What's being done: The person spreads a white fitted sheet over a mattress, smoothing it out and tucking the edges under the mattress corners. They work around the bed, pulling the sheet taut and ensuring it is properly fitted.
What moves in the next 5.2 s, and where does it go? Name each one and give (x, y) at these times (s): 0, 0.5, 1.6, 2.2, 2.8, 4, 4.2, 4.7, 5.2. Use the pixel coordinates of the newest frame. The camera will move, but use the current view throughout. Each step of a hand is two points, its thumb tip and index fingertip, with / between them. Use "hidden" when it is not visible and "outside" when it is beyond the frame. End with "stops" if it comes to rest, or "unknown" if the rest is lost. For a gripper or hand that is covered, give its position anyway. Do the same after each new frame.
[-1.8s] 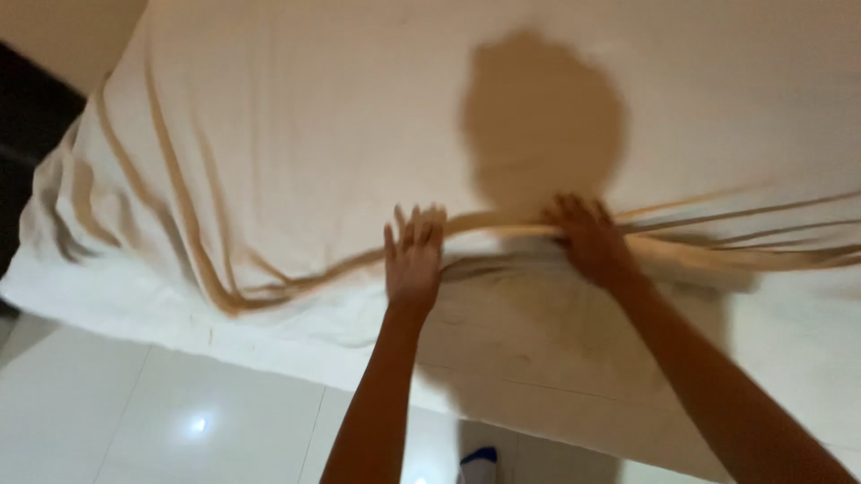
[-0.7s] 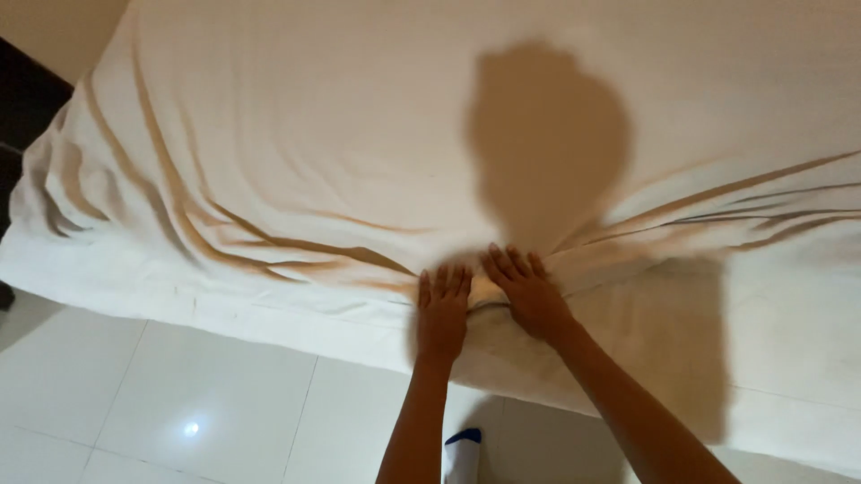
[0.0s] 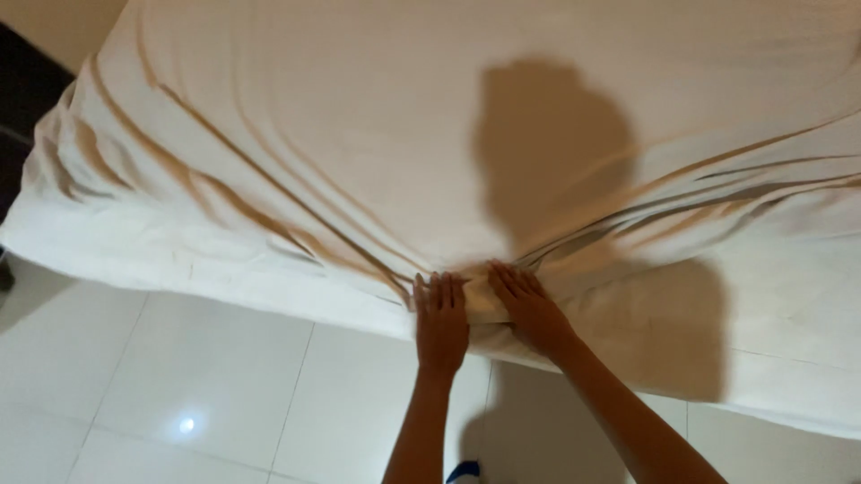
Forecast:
white fitted sheet: (451, 121) (502, 107) (555, 52) outside (621, 3) outside outside outside (626, 24)
left hand: (466, 316)/(457, 275) (551, 278)/(554, 246) (528, 223)/(528, 175) (528, 225)/(530, 177) (518, 224)/(522, 178) (566, 169)/(553, 162) (581, 171)/(558, 161) (575, 211)/(557, 172) (580, 223)/(577, 189)
right hand: (514, 310)/(490, 268) (646, 254)/(626, 218) (631, 192)/(619, 150) (625, 192)/(620, 153) (613, 193)/(600, 168) (600, 177)/(572, 142) (593, 190)/(570, 144) (581, 182)/(583, 152) (617, 218)/(598, 188)

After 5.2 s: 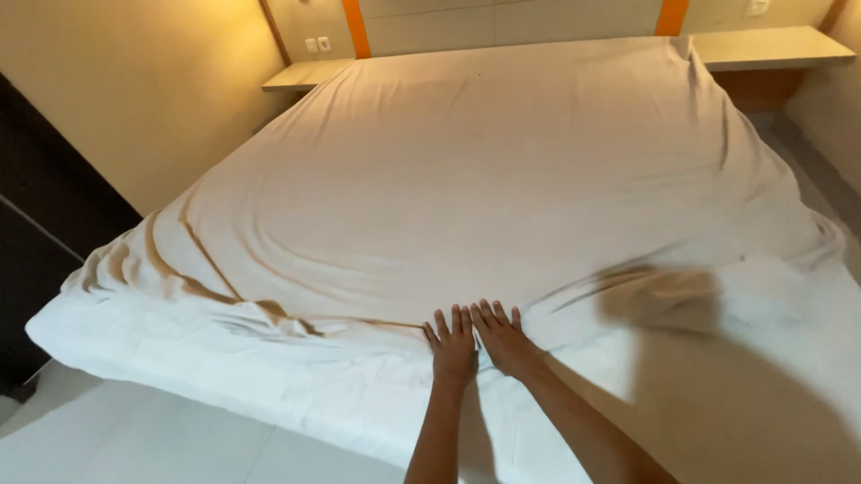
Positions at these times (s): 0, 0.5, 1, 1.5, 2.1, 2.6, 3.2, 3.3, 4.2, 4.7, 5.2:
white fitted sheet: (478, 175) (459, 186) (460, 200) (468, 189) (491, 186) (510, 182) (498, 197) (514, 191) (546, 240) (556, 238) (547, 217)
left hand: (468, 340)/(464, 306) (446, 402)/(453, 360) (484, 430)/(481, 367) (512, 366)/(505, 323) (532, 341)/(528, 296) (548, 344)/(533, 299) (535, 343)/(521, 307) (542, 342)/(522, 309) (568, 478)/(563, 432) (665, 474)/(632, 401) (599, 351)/(584, 344)
right hand: (495, 335)/(475, 304) (479, 400)/(461, 363) (517, 421)/(503, 358) (568, 334)/(546, 319) (540, 348)/(540, 294) (556, 336)/(552, 292) (561, 335)/(548, 295) (564, 341)/(552, 303) outside/(603, 441) (708, 448)/(678, 384) (673, 332)/(643, 307)

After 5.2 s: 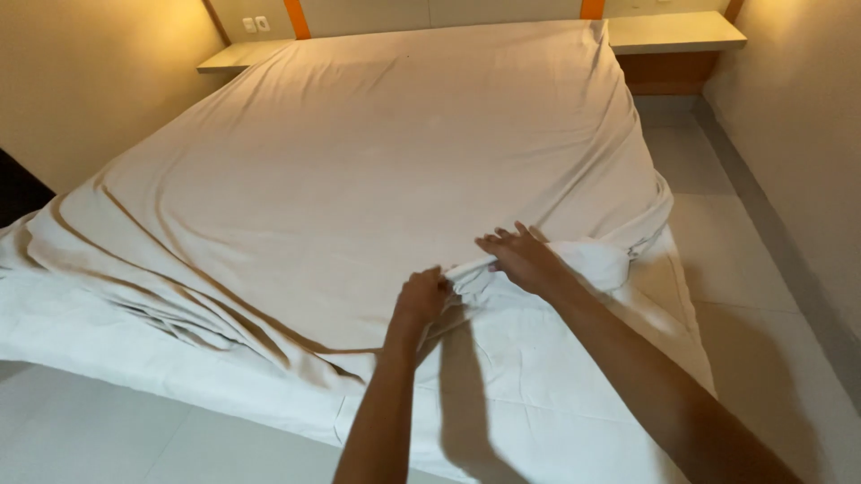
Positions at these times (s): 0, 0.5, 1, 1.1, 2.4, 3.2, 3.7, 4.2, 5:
white fitted sheet: (390, 161) (389, 146) (415, 141) (412, 147) (448, 183) (451, 165) (448, 154) (453, 155) (464, 177)
left hand: (448, 286)/(439, 282) (471, 299)/(454, 257) (468, 309)/(465, 264) (470, 312)/(472, 266) (542, 397)/(529, 356) (580, 336)/(574, 314) (566, 291)/(561, 253) (555, 284)/(536, 251) (590, 362)/(578, 325)
right hand: (504, 262)/(480, 241) (472, 275)/(470, 246) (479, 309)/(477, 262) (484, 308)/(483, 263) (557, 392)/(542, 350) (616, 321)/(590, 305) (580, 281)/(555, 243) (560, 277)/(550, 242) (638, 349)/(608, 323)

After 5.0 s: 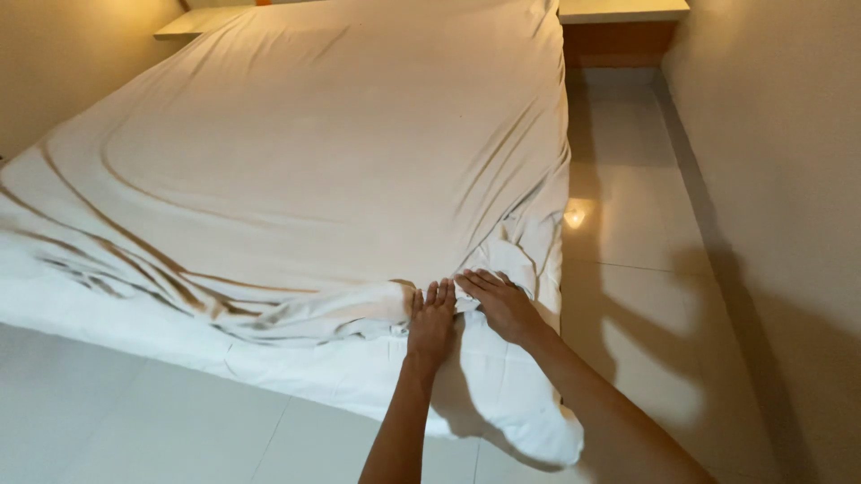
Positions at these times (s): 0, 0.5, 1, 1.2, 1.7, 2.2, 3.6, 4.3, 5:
white fitted sheet: (336, 141) (339, 156) (339, 146) (341, 143) (336, 140) (345, 152) (349, 167) (355, 178) (343, 183)
left hand: (455, 314)/(448, 281) (457, 371)/(454, 335) (444, 289)/(439, 281) (462, 281)/(447, 243) (444, 273)/(433, 236) (444, 265)/(440, 241) (500, 405)/(499, 375) (529, 457)/(521, 414) (445, 371)/(443, 327)
right hand: (485, 302)/(460, 278) (498, 364)/(466, 336) (499, 282)/(469, 253) (469, 261)/(457, 215) (457, 283)/(447, 230) (450, 259)/(448, 233) (520, 397)/(501, 363) (555, 448)/(517, 405) (466, 371)/(468, 321)

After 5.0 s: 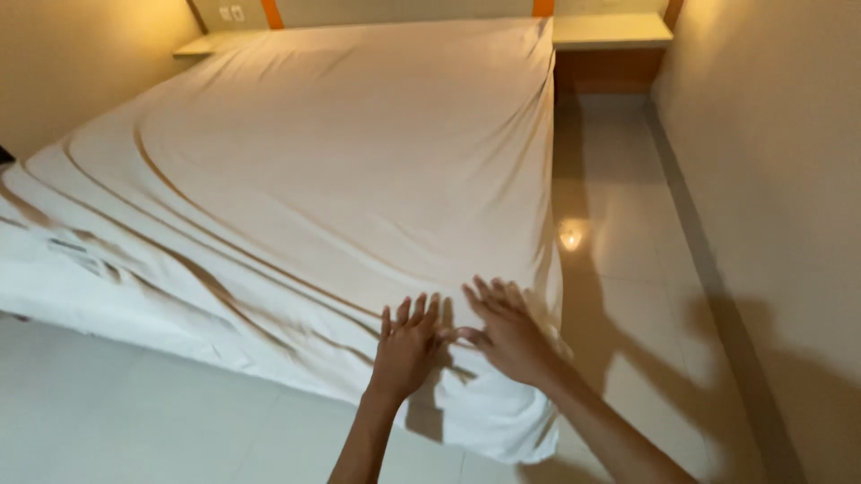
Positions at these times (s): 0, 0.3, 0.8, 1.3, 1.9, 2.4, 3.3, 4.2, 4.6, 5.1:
white fitted sheet: (343, 175) (331, 154) (331, 118) (347, 144) (347, 144) (347, 144) (347, 144) (347, 144) (347, 144) (318, 193)
left hand: (442, 339)/(441, 296) (447, 326)/(427, 291) (459, 311)/(434, 274) (476, 314)/(463, 285) (448, 305)/(437, 286) (394, 210)/(376, 197) (158, 147)/(151, 123) (42, 196)/(67, 167) (139, 258)/(164, 233) (191, 273)/(194, 222)
right hand: (463, 333)/(465, 285) (453, 315)/(464, 279) (461, 306)/(472, 269) (475, 343)/(489, 305) (462, 311)/(484, 276) (402, 208)/(423, 171) (180, 129)/(217, 103) (74, 147)/(132, 130) (158, 246)/(191, 224) (187, 258)/(212, 224)

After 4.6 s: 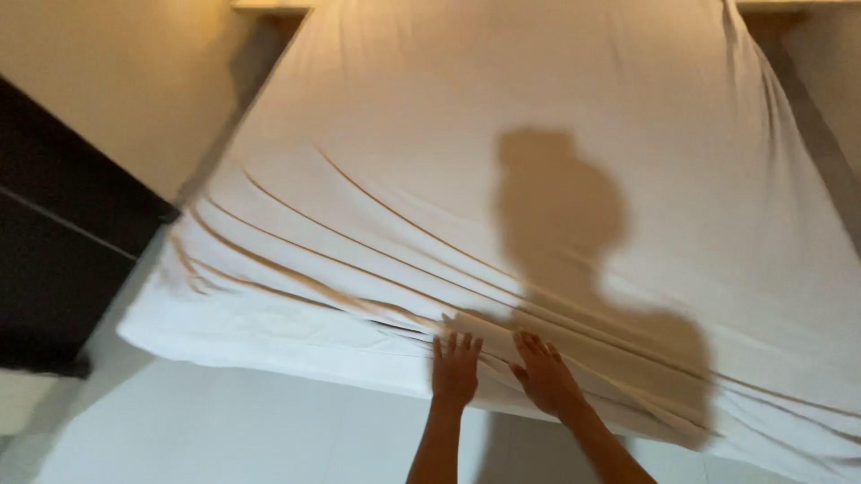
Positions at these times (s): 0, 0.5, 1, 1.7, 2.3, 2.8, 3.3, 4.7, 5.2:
white fitted sheet: (511, 175) (491, 221) (509, 207) (516, 177) (522, 190) (512, 186) (522, 175) (525, 179) (515, 175)
left hand: (467, 365)/(477, 335) (498, 365)/(490, 315) (500, 361)/(492, 318) (494, 339)/(500, 324) (485, 393)/(492, 376) (505, 361)/(499, 317) (511, 335)/(515, 305) (504, 348)/(495, 308) (497, 346)/(485, 304)
right hand: (511, 365)/(520, 332) (506, 358)/(521, 322) (505, 357)/(514, 329) (509, 346)/(508, 325) (499, 391)/(497, 366) (509, 362)/(524, 324) (520, 343)/(516, 323) (514, 352)/(519, 328) (508, 352)/(513, 324)

